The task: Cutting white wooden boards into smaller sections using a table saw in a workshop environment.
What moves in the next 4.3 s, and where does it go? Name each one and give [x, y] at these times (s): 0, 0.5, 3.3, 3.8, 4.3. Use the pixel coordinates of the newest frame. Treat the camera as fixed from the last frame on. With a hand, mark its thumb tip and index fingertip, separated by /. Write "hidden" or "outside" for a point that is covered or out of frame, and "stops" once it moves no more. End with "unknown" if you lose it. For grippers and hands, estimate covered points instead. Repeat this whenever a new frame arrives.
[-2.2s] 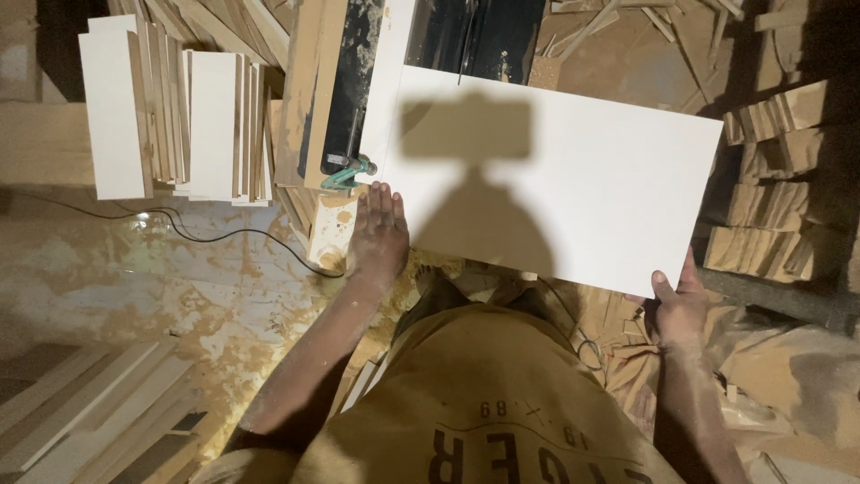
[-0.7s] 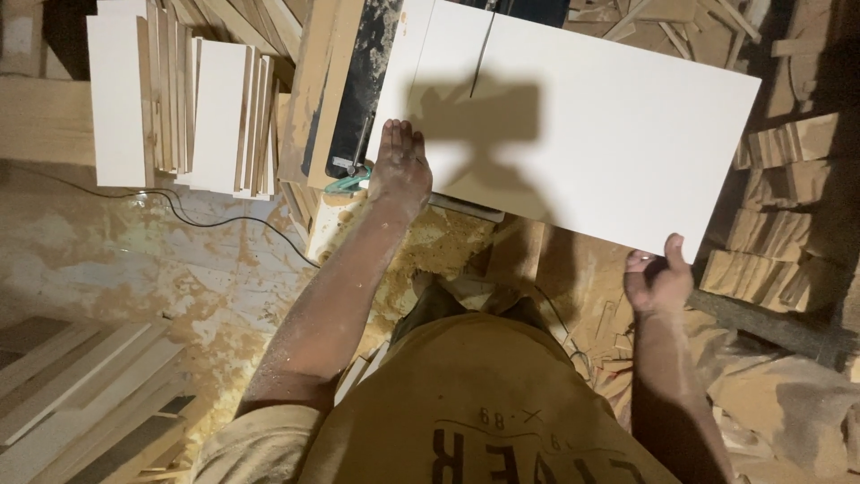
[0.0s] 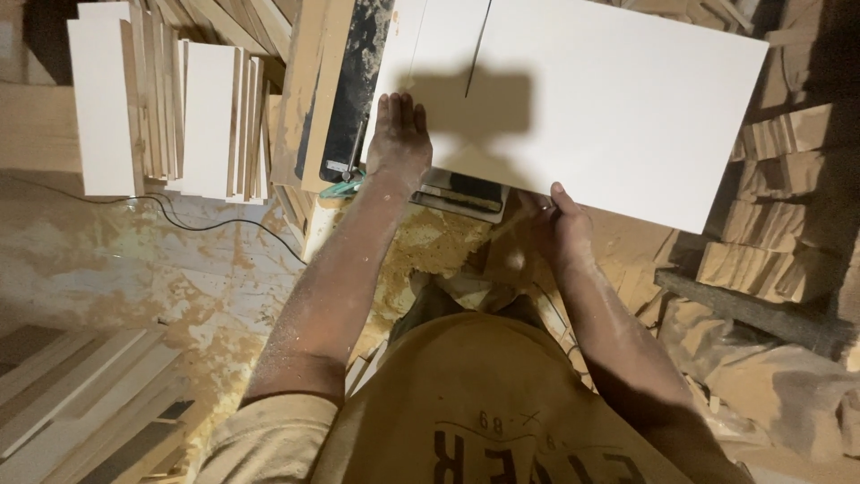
large white board: [585, 101] [591, 74] hidden hidden [663, 421]
narrow white board strip: hidden hidden outside [197, 120] [204, 124]
left hand: [412, 145]/[420, 109] [421, 106]/[428, 75] outside [175, 181]/[206, 195] [359, 327]/[375, 314]
right hand: [567, 183]/[545, 185] [561, 159]/[562, 158] unknown

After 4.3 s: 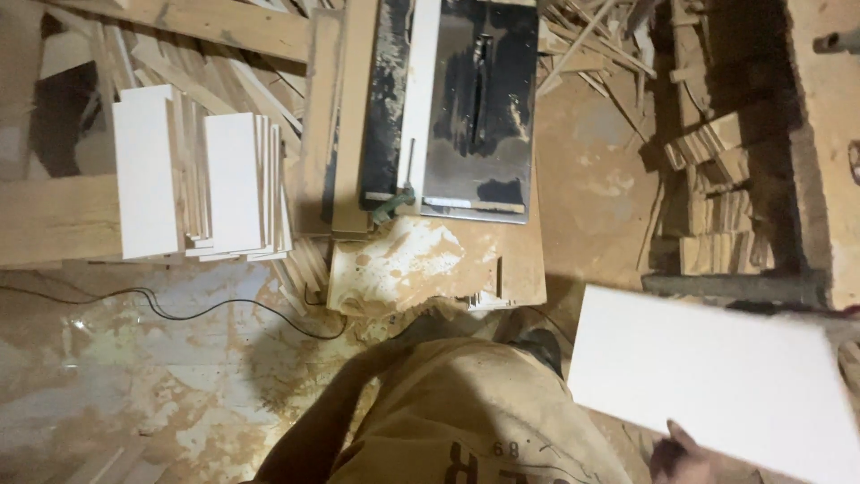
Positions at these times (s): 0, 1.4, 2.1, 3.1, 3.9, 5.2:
large white board: [719, 383] [550, 244] [544, 229] [549, 199] [553, 160] [553, 110]
left hand: [409, 352]/[418, 341] [444, 258]/[427, 238] [437, 298]/[434, 259] [439, 264]/[439, 227] [452, 224]/[439, 192] [449, 161]/[436, 140]
right hand: [652, 465]/[659, 466] [642, 308]/[653, 277] [631, 292]/[641, 263] [628, 263]/[641, 236] [627, 227]/[646, 198] [627, 161]/[629, 154]

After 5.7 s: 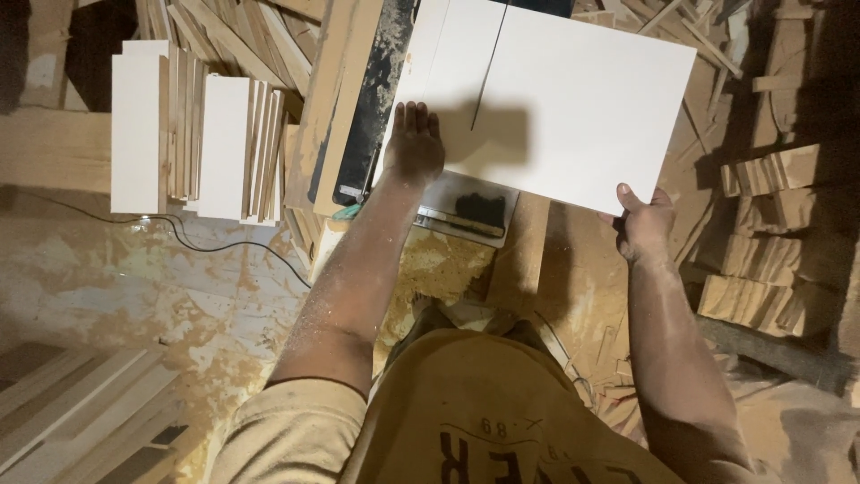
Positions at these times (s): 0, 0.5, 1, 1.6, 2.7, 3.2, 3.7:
large white board: [559, 105] [569, 77] [579, 66] [632, 169] hidden hidden hidden
narrow white board strip: hidden hidden [474, 45] [479, 6] outside outside [124, 192]
left hand: [436, 141]/[431, 114] [445, 120]/[437, 92] [446, 104]/[441, 77] [457, 66]/[451, 39] [452, 7]/outside [319, 21]/[304, 0] [147, 282]/[160, 265]
right hand: [620, 185]/[631, 187] [630, 155]/[640, 162] [635, 138]/[641, 145] [649, 228]/[668, 220] unknown

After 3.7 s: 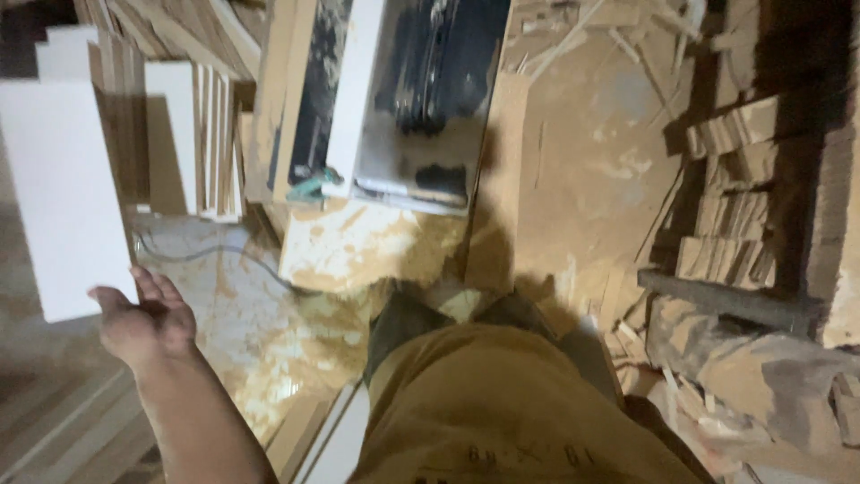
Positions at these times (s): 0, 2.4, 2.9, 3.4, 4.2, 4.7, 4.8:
large white board: hidden hidden [567, 384] [560, 293] [442, 246] [432, 234] [431, 233]
narrow white board strip: [64, 199] [158, 136] stops
left hand: [94, 290]/[109, 272] [212, 173]/[220, 176] [308, 311]/[306, 307] [318, 413]/[318, 413] [349, 325]/[336, 283] [335, 325]/[329, 282] [330, 325]/[326, 280]

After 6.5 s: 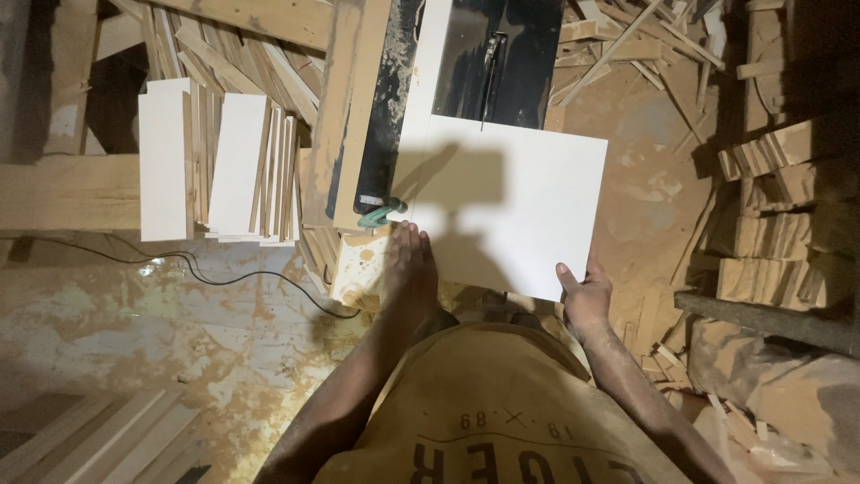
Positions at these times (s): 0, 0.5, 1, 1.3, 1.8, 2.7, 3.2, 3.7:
large white board: [508, 207] [513, 185] [519, 162] [518, 150] [522, 130] [530, 98] [534, 77] [561, 63]
left hand: [430, 272]/[420, 235] [436, 241]/[423, 219] [439, 221]/[432, 202] [435, 201]/[429, 179] [431, 185]/[431, 157] [450, 149]/[440, 124] [456, 133]/[445, 106] [456, 113]/[450, 87]
right hand: [556, 264]/[588, 240] [563, 240]/[587, 224] [564, 213]/[581, 204] [564, 199]/[586, 184] [568, 178]/[592, 165] [576, 135]/[594, 131] [581, 116]/[608, 104] [592, 111]/[601, 115]

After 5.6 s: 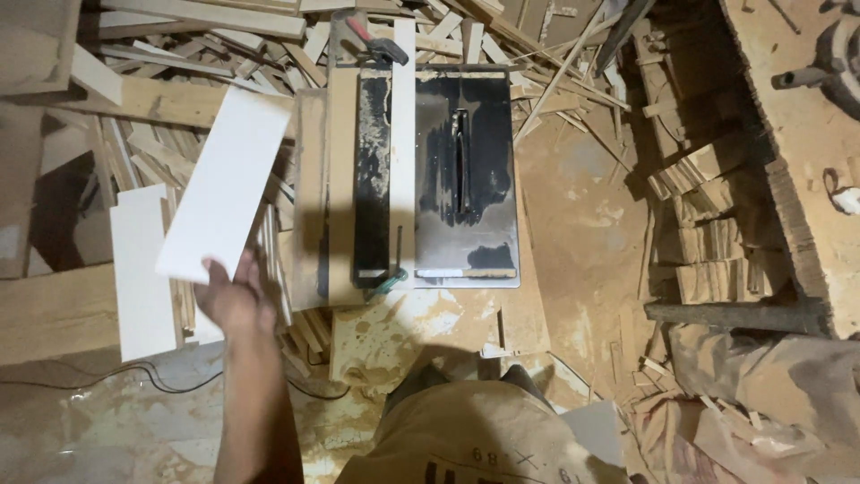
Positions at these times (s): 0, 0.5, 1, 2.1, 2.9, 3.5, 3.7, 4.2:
large white board: hidden hidden [573, 429] [622, 301] [490, 311] [480, 300] [479, 291] [479, 279]
narrow white board strip: [226, 186] [203, 285] [200, 291] [223, 278] stops
left hand: [210, 261]/[197, 281] [231, 334]/[255, 340] [236, 336]/[250, 343] [408, 427]/[408, 420] [458, 398]/[431, 357] [446, 383]/[418, 345] [445, 379]/[421, 335] [441, 366]/[434, 318]

